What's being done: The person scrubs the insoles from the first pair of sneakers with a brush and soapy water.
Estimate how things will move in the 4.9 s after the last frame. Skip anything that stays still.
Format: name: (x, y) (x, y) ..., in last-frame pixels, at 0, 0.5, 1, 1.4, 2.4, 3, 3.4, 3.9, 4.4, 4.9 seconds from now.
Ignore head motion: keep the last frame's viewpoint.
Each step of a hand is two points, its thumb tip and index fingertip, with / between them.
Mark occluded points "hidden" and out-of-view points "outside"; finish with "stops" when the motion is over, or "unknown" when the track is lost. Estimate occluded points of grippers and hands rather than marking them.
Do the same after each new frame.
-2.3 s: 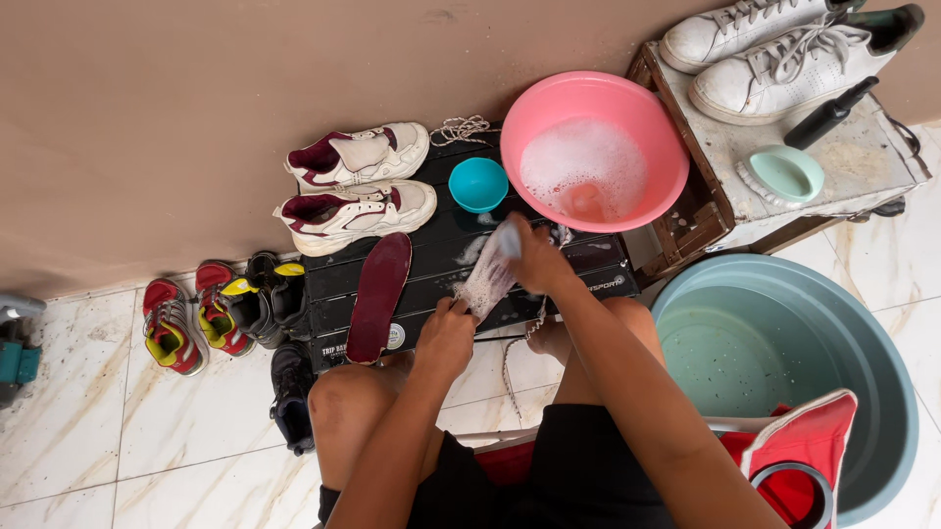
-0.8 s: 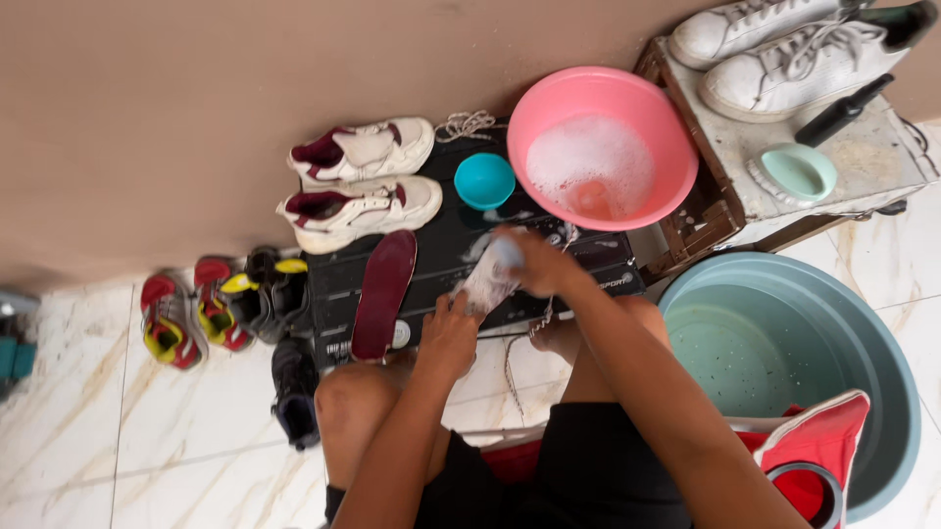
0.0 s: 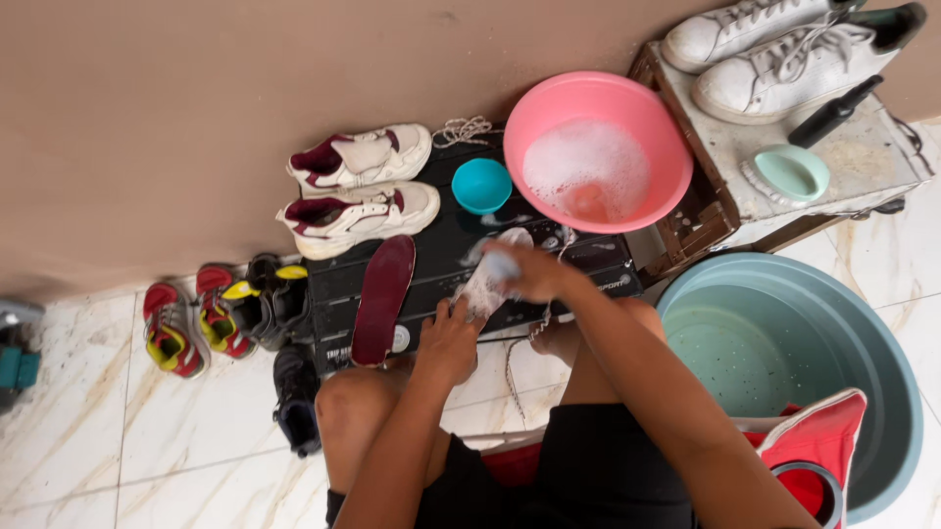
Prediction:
pale blue scrub brush: (500, 267) (488, 277) (484, 272) (488, 269) (504, 234) (488, 273) (499, 258) (494, 272) (488, 285) (484, 283)
maroon insole with cream underside: (490, 282) (488, 280) (490, 288) (458, 278) (475, 292) (476, 289) stops
left hand: (467, 346)/(482, 323) (470, 345)/(482, 320) (460, 327)/(472, 301) (454, 299)/(459, 274) (455, 295)/(454, 269) (483, 327)/(486, 310) (484, 338)/(484, 315) stops
right hand: (494, 283)/(484, 245) (495, 291)/(472, 253) (483, 303)/(473, 248) (488, 280)/(485, 238) (489, 248)/(514, 197) (493, 291)/(478, 251) (505, 275)/(494, 238) (484, 289)/(478, 252) (487, 303)/(469, 264) (482, 301)/(466, 259)

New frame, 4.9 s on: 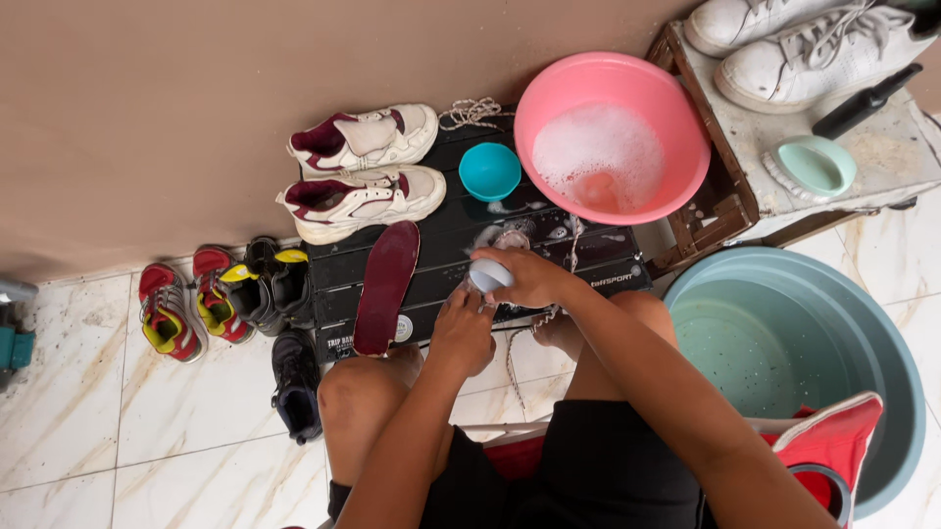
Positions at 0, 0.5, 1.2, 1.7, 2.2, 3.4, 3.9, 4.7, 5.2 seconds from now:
pale blue scrub brush: (490, 275) (495, 282) (521, 245) (530, 238) (530, 243) (504, 289) (500, 273) (492, 264) (516, 233)
right hand: (487, 293)/(472, 249) (491, 302)/(476, 262) (520, 267)/(518, 222) (524, 259)/(523, 214) (522, 264)/(524, 219) (499, 308)/(483, 268) (494, 299)/(481, 257) (492, 285)/(476, 252) (510, 251)/(516, 209)

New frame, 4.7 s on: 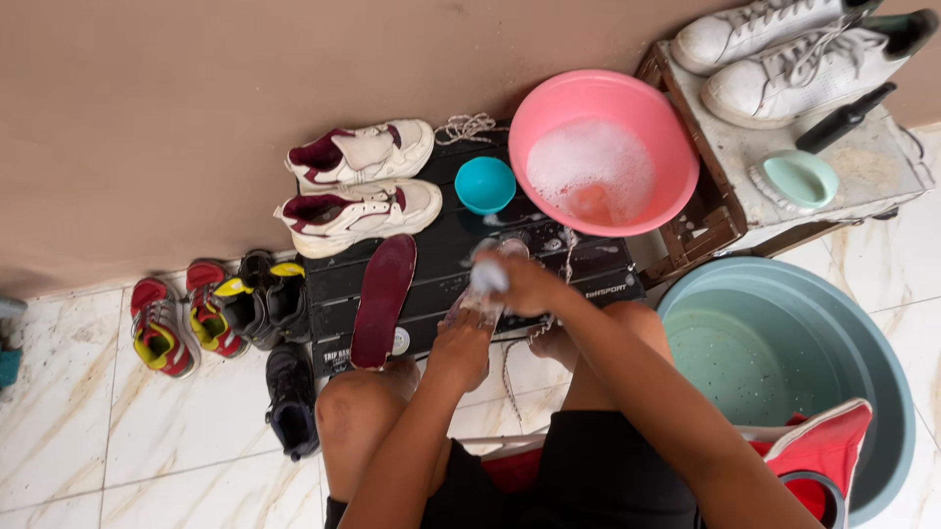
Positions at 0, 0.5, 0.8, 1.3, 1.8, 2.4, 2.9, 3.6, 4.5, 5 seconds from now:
pale blue scrub brush: (490, 276) (513, 246) (486, 292) (502, 265) (502, 266) (494, 279) (520, 249) (512, 279) (495, 269) (519, 243)
right hand: (489, 298)/(474, 265) (507, 264)/(512, 222) (482, 308)/(464, 275) (501, 287)/(491, 247) (500, 285)/(487, 246) (496, 297)/(481, 256) (516, 273)/(516, 230) (511, 303)/(498, 262) (496, 291)/(485, 249) (516, 259)/(514, 217)

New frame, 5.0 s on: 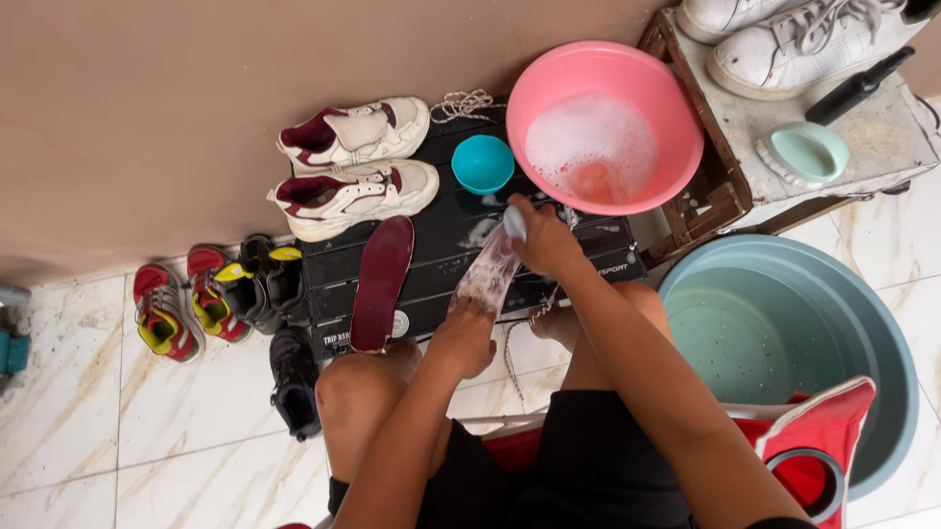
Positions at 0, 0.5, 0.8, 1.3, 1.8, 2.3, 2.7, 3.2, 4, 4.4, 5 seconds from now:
pale blue scrub brush: (515, 225) (509, 236) (506, 255) (496, 250) (502, 265) (523, 235) (545, 214) (528, 242) (501, 242) (475, 293) (482, 286)
left hand: (494, 343)/(490, 317) (494, 343)/(491, 317) (494, 344)/(491, 318) (493, 343)/(492, 317) (493, 336)/(490, 310) (501, 352)/(483, 298) (454, 296)/(464, 281) (485, 351)/(479, 305) (478, 371)/(484, 314) (481, 371)/(483, 320) (489, 371)/(490, 320)
right hand: (511, 241)/(509, 199) (508, 255)/(508, 215) (503, 270)/(494, 236) (496, 270)/(484, 233) (500, 287)/(483, 247) (514, 256)/(520, 209) (536, 223)/(556, 181) (519, 259)/(518, 213) (502, 256)/(490, 221) (475, 312)/(450, 277) (481, 302)/(460, 264)

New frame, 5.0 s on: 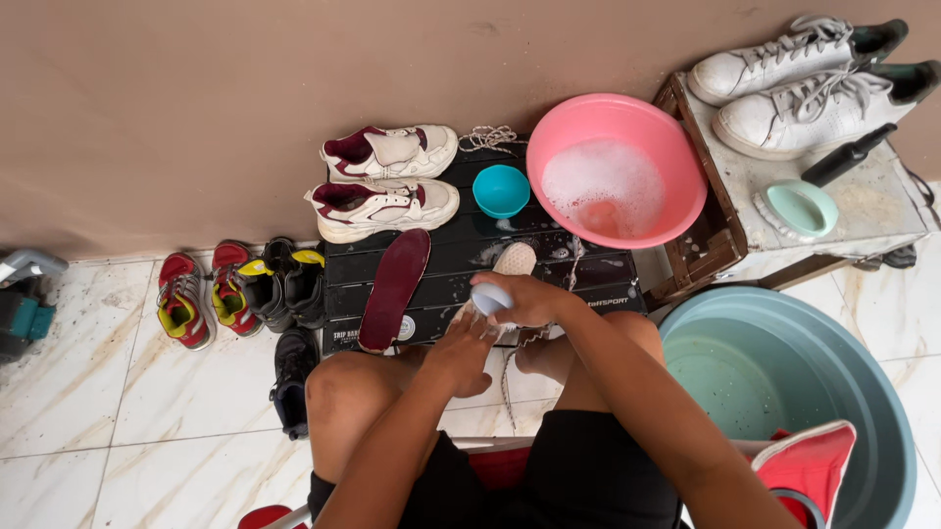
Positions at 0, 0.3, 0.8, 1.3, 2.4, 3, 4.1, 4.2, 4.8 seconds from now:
pale blue scrub brush: (491, 298) (503, 289) (528, 246) (497, 297) (512, 248) (518, 253) (485, 306) (504, 270) (498, 283)
maroon insole with cream underside: (496, 285) (494, 294) (500, 281) (499, 278) (499, 277) (505, 277) (512, 266) stops
left hand: (487, 379)/(495, 332) (481, 354)/(492, 323) (471, 344)/(484, 311) (477, 356)/(482, 323) (486, 363)/(497, 324) (488, 365)/(495, 335) (493, 390)/(491, 346) (496, 385)/(495, 342) (495, 370)/(490, 351)
right hand: (488, 313)/(473, 275) (504, 304)/(491, 269) (521, 262)/(530, 221) (487, 311)/(482, 277) (511, 267)/(513, 227) (517, 270)/(512, 231) (482, 320)/(467, 285) (504, 285)/(494, 252) (498, 293)/(485, 261)

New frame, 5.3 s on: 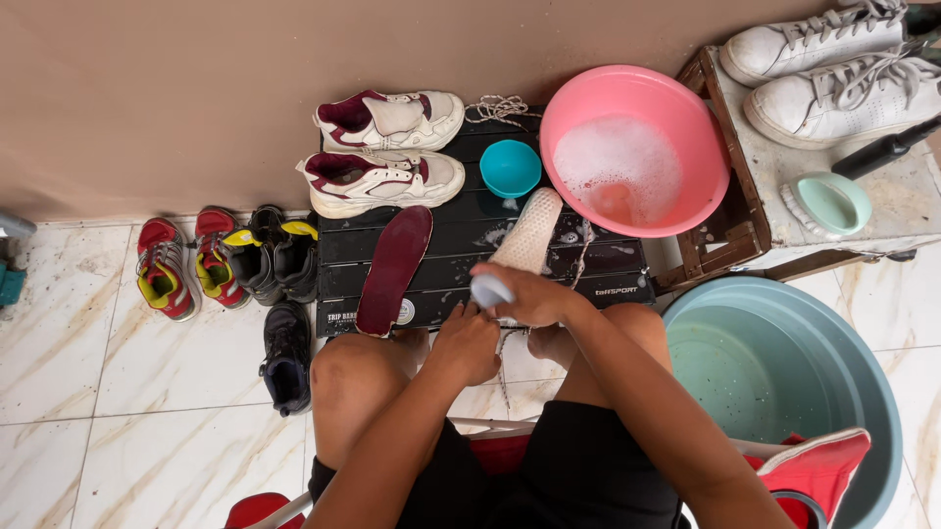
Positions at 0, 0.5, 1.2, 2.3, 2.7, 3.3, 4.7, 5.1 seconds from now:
pale blue scrub brush: (491, 291) (540, 234) (546, 224) (538, 225) (535, 230) (505, 244) (616, 171) (603, 190)
maroon insole with cream underside: (522, 248) (519, 250) (514, 257) (433, 226) (422, 233) stops
maroon insole: (394, 270) (394, 270) (394, 270) (394, 270) (395, 294) (453, 291) (481, 270) (477, 257)
left hand: (500, 358)/(491, 335) (506, 328)/(501, 296) (496, 309)/(506, 293) (381, 237)/(383, 229) (420, 265)/(389, 248) (439, 286)/(380, 257) (465, 292)/(474, 275) (476, 301)/(484, 278)
right hand: (487, 307)/(470, 267) (534, 253)/(544, 209) (529, 235)/(550, 195) (517, 232)/(542, 199) (517, 238)/(542, 205) (491, 256)/(509, 222) (598, 181)/(639, 139) (599, 206)/(604, 171)

